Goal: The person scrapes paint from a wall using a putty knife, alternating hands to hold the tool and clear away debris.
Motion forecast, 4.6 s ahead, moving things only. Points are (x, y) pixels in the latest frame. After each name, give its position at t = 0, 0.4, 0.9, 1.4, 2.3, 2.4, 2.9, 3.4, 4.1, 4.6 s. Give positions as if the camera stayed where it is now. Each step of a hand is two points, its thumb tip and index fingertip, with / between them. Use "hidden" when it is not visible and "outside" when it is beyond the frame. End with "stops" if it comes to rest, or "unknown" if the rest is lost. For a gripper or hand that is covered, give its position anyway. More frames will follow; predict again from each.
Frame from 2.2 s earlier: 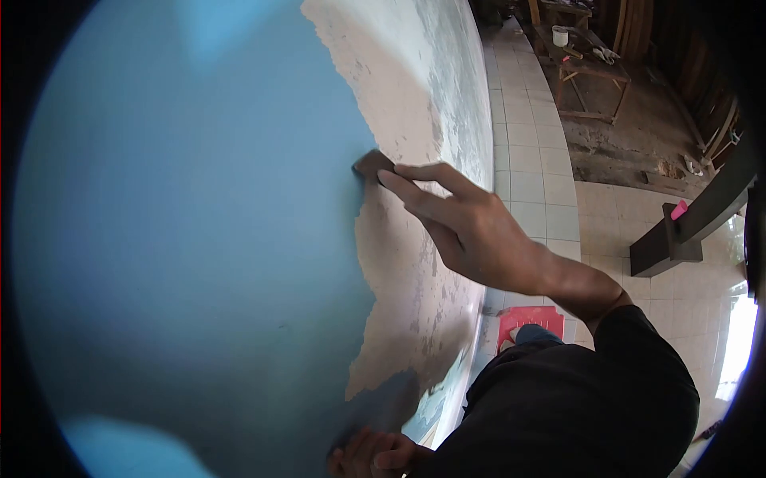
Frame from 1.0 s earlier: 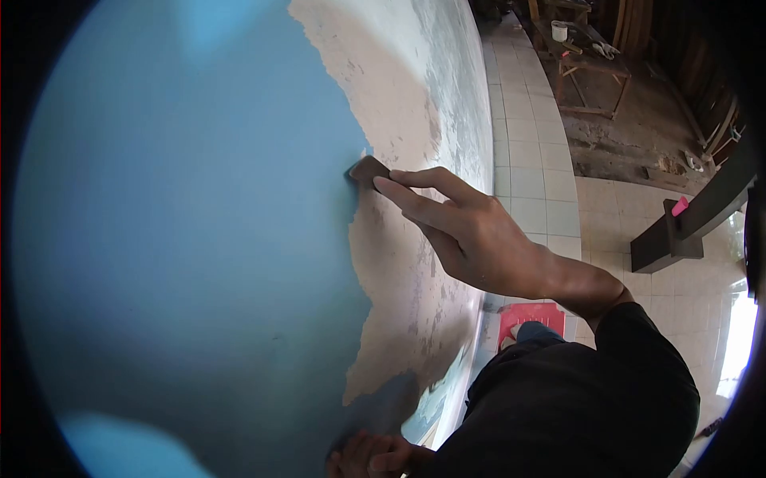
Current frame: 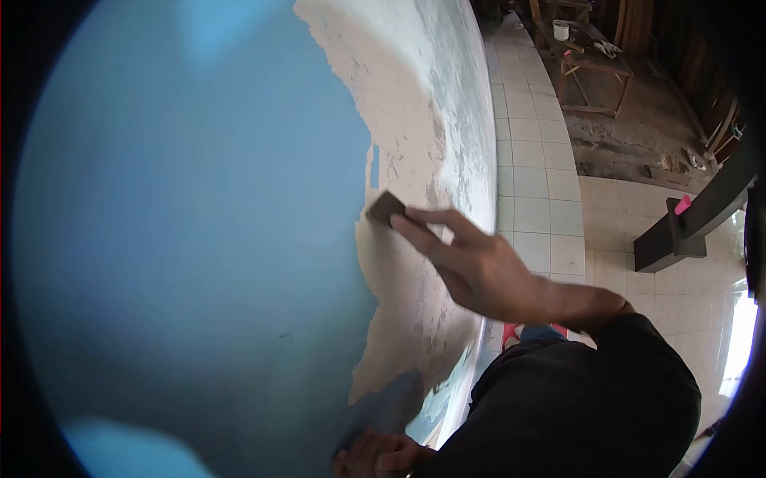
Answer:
dark metal scraper: (400, 219) (395, 213) (392, 207) (394, 198) (391, 213) (391, 182) (391, 178) (391, 160) (393, 182) (387, 249)
right hand: (444, 250)/(399, 219) (434, 259)/(393, 219) (435, 261)/(395, 219) (439, 255)/(396, 210) (436, 247)/(394, 207) (436, 232)/(394, 192) (436, 226)/(392, 186) (434, 212)/(394, 168) (439, 227)/(394, 193) (438, 288)/(381, 257)

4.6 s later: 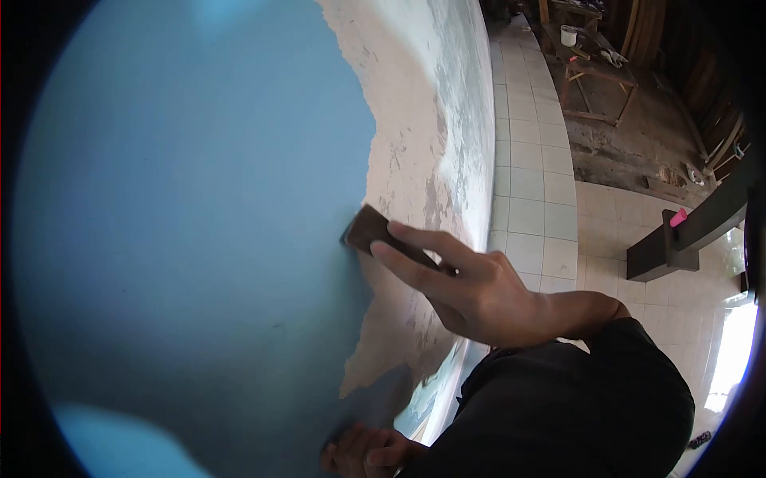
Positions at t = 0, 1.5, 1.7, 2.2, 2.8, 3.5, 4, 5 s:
dark metal scraper: (387, 240) (382, 248) (380, 221) (380, 189) (384, 231) (384, 231) (384, 200) (386, 172)
right hand: (435, 282)/(381, 247) (426, 277)/(379, 245) (427, 265)/(376, 236) (426, 236)/(378, 202) (427, 271)/(381, 232) (426, 264)/(382, 225) (427, 230)/(383, 196) (427, 209)/(385, 177)

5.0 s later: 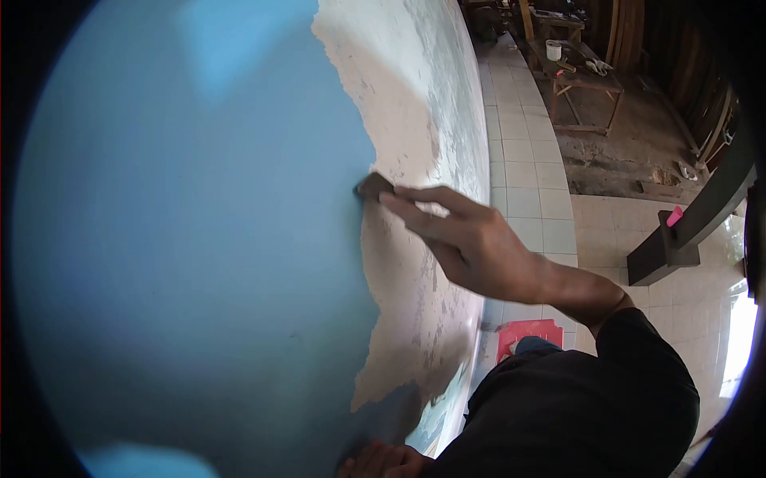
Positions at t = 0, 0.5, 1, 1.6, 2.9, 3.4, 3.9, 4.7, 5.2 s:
dark metal scraper: (388, 195) (389, 188) (388, 186) (384, 163) (385, 200) (386, 203) (382, 182) stops
left hand: (389, 474)/(393, 455) (387, 472)/(393, 453) (386, 470)/(393, 452) (386, 470)/(393, 452) (388, 473)/(397, 452) (373, 463)/(389, 450) (387, 470)/(399, 452) (379, 464)/(390, 449) (384, 468)/(388, 448)
right hand: (426, 227)/(387, 200) (426, 218)/(390, 192) (426, 221)/(389, 188) (426, 205)/(388, 177) (423, 225)/(385, 193) (425, 240)/(386, 210) (426, 234)/(387, 204) (423, 219)/(386, 190) (425, 224)/(385, 195)

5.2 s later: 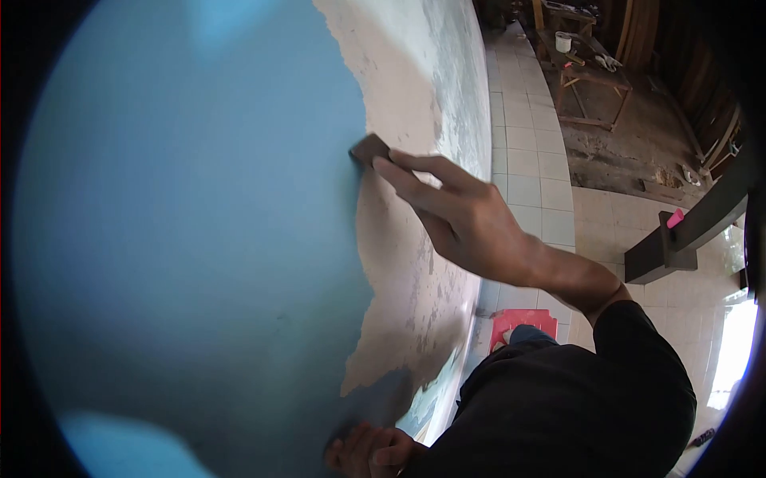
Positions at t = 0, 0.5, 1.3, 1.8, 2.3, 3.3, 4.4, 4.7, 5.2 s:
dark metal scraper: (382, 159) (421, 247) (531, 290) (543, 275) (468, 134) outside (353, 10) outside outside
left hand: (373, 456)/(378, 434) (366, 448)/(378, 435) (448, 222)/(429, 188) (472, 333)/(462, 323) (356, 455)/(342, 453) (351, 450)/(338, 447) (347, 450)/(338, 444) (347, 455)/(339, 446) (350, 452)/(344, 445)
right hand: (424, 205)/(384, 173) (438, 270)/(424, 239) (527, 279)/(520, 283) (540, 274)/(531, 266) (494, 172)/(478, 132) (402, 31)/outside (416, 30)/outside (412, 19)/outside (409, 16)/outside

